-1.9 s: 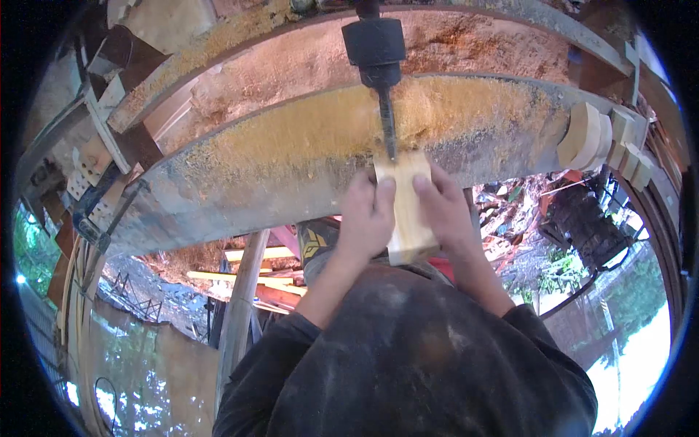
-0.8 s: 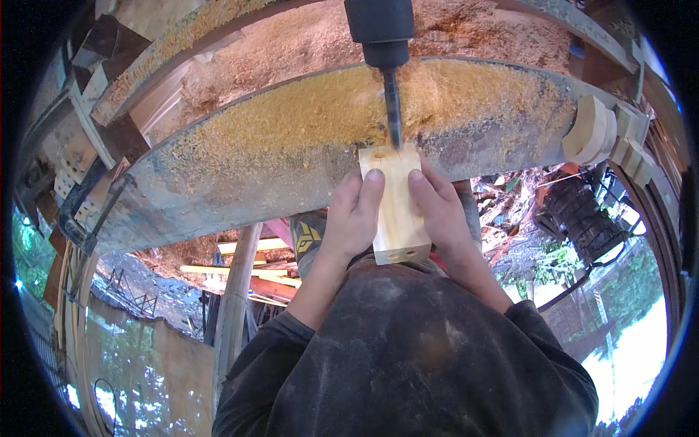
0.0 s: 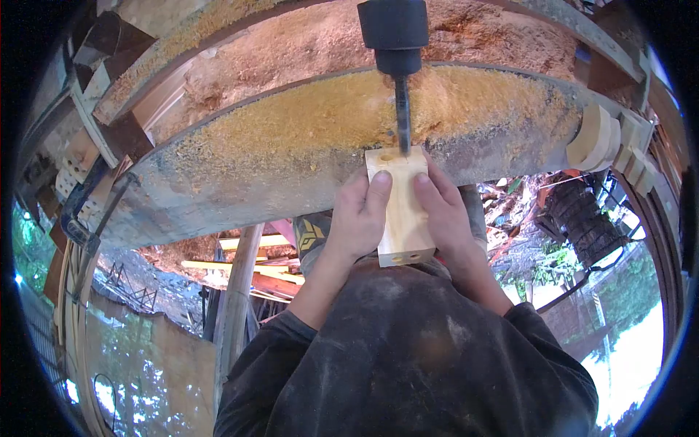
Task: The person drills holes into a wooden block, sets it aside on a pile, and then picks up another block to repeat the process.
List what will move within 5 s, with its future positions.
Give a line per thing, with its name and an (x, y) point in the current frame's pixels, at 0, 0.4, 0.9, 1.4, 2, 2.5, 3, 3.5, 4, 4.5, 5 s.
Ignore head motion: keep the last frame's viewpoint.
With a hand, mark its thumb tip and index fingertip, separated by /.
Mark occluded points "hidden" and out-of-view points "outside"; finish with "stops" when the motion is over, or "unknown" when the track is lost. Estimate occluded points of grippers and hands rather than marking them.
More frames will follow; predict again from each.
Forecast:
curved pale wooden block: (401, 205) (400, 205) (401, 203) (401, 201) (400, 197) (400, 192) (400, 193) (348, 295) (226, 349) (239, 339) (144, 273)
left hand: (384, 172)/(395, 170) (384, 170)/(396, 164) (385, 169)/(393, 167) (386, 170)/(395, 166) (385, 161)/(392, 160) (384, 151)/(389, 151) (385, 153)/(385, 163) (342, 313)/(324, 281) (173, 325)/(203, 330) (178, 310)/(200, 300) (130, 284)/(139, 268)
right hand: (417, 172)/(412, 149) (418, 172)/(410, 147) (417, 170)/(412, 143) (417, 170)/(414, 146) (418, 164)/(415, 142) (418, 156)/(409, 137) (417, 161)/(406, 143) (348, 309)/(352, 256) (256, 394)/(233, 352) (270, 383)/(251, 329) (223, 285)/(239, 239)

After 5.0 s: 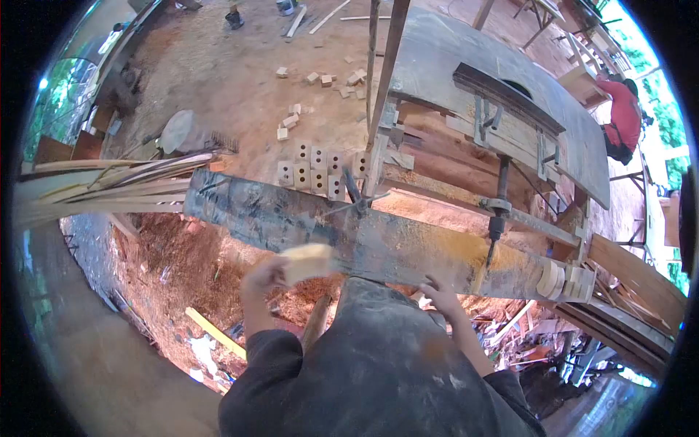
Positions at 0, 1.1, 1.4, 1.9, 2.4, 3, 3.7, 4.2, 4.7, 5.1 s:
curved pale wooden block: (307, 261) (323, 136) hidden hidden hidden hidden hidden hidden hidden hidden
curved pale wooden block: (584, 292) (584, 292) (584, 292) (584, 292) (584, 292) (580, 290) (515, 293) (484, 302) (487, 292) (490, 287)
left hand: (286, 255)/(291, 256) (332, 114)/(322, 117) (292, 112)/(282, 104) (238, 207)/(227, 205) (364, 310)/(357, 306) (418, 332)/(411, 334) (513, 284)/(507, 284) (472, 281)/(467, 283) (471, 283)/(466, 287) (480, 276)/(478, 283)
right hand: (421, 284)/(426, 274) (455, 343)/(454, 344) (456, 339)/(454, 339) (480, 340)/(478, 341) (561, 304)/(556, 306) (582, 283)/(580, 288) (505, 314)/(517, 297) (476, 311)/(476, 296) (488, 289)/(486, 284) (490, 285)/(484, 281)

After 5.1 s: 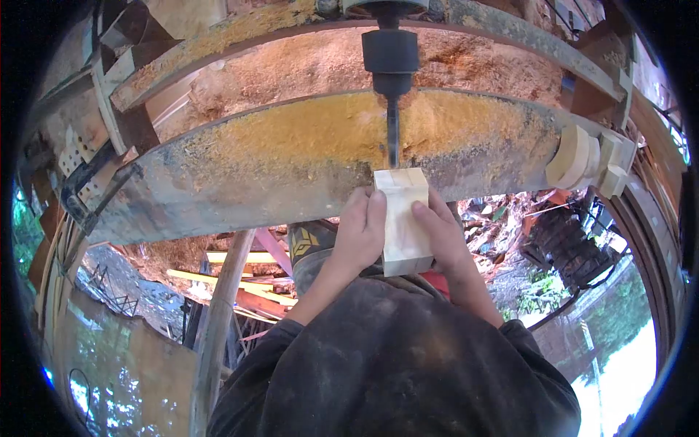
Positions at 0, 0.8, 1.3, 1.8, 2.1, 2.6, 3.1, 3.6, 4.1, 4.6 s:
curved pale wooden block: (404, 221) (407, 215) (412, 236) (410, 238) (407, 232) (406, 226) (406, 220) (407, 218) stops
right hand: (415, 201)/(412, 179) (418, 190)/(411, 175) (418, 186)/(406, 178) (418, 184)/(404, 178) (418, 183)/(403, 178) (419, 182)/(402, 180) (418, 179)/(403, 174) (418, 178)/(403, 171) stops

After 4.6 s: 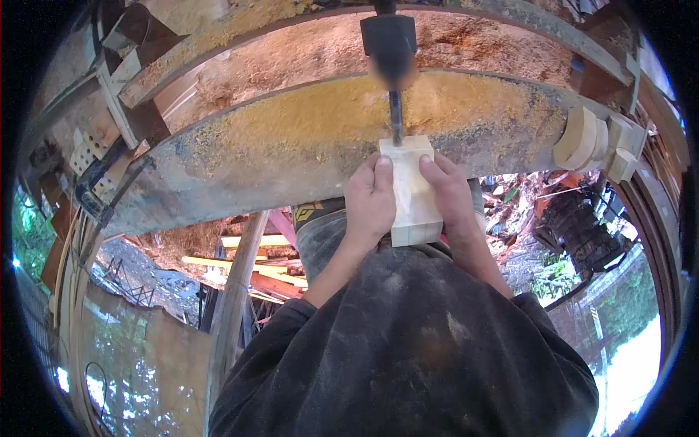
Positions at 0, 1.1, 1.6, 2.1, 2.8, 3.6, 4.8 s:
curved pale wooden block: (412, 190) (412, 183) (413, 179) (412, 208) (453, 242) (397, 202) (394, 196)
left hand: (384, 157)/(391, 161) (384, 149)/(386, 150) (384, 141)/(385, 145) (388, 177)/(389, 176) (342, 205)/(357, 208) (374, 174)/(383, 177) (371, 162)/(388, 169)
right hand: (422, 154)/(409, 147) (422, 147)/(410, 136) (422, 140)/(409, 131) (423, 174)/(409, 167) (462, 209)/(425, 199) (413, 184)/(407, 160) (413, 167)/(397, 162)

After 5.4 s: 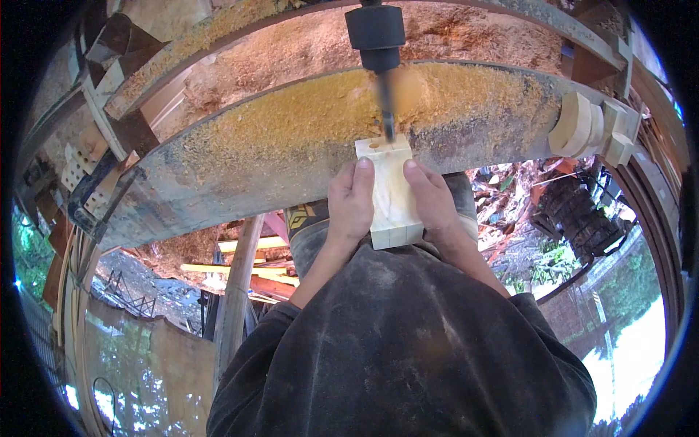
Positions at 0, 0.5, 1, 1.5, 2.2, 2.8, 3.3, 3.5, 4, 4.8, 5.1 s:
curved pale wooden block: (390, 191) (390, 190) (389, 189) (389, 188) (389, 183) (390, 178) (392, 215) (391, 226) (373, 212) (398, 199) (403, 196)
left hand: (364, 158)/(381, 165) (365, 156)/(380, 163) (364, 155)/(380, 163) (365, 152)/(378, 165) (362, 142)/(377, 153) (361, 132)/(377, 148) (374, 192)/(377, 191) (381, 231)/(373, 200) (354, 233)/(333, 201) (379, 183)/(390, 189) (381, 171)/(388, 170)
right hand: (407, 159)/(390, 155) (407, 158)/(390, 153) (406, 158)/(389, 152) (406, 156)/(391, 147) (405, 144)/(390, 136) (405, 136)/(387, 135) (401, 195)/(391, 179) (394, 233)/(392, 190) (397, 234)/(405, 194) (414, 190)/(413, 157) (418, 181)/(414, 154)

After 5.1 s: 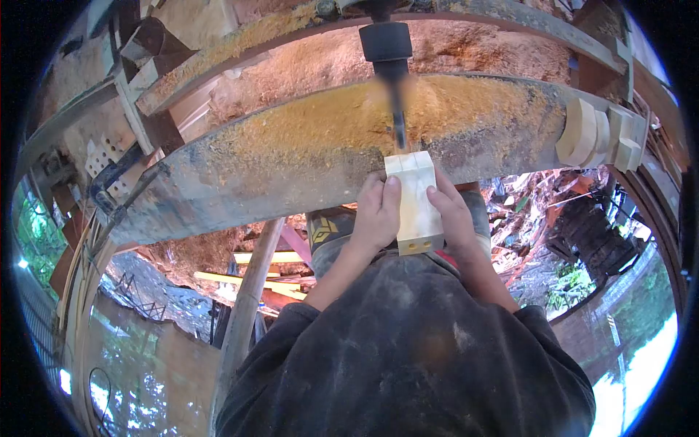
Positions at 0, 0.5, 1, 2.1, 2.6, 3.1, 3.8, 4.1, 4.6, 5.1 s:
curved pale wooden block: (414, 202) (416, 199) (415, 195) (415, 192) (416, 189) (415, 188) (416, 185) (417, 183) (416, 178) (415, 178)
left hand: (394, 177)/(400, 178) (392, 172)/(396, 169) (390, 167)/(395, 168) (390, 162)/(395, 165) (392, 161)/(395, 162) (391, 161)/(396, 160) (393, 159)/(397, 158) (390, 155)/(398, 160) (389, 144)/(397, 150) (388, 145)/(391, 150)
right hand: (428, 187)/(425, 163) (426, 175)/(421, 156) (427, 170)/(421, 152) (426, 166)/(421, 150) (427, 164)/(421, 145) (426, 164)/(421, 147) (425, 164)/(421, 146) (426, 159)/(421, 141) (424, 153)/(421, 137) (424, 150)/(422, 132)

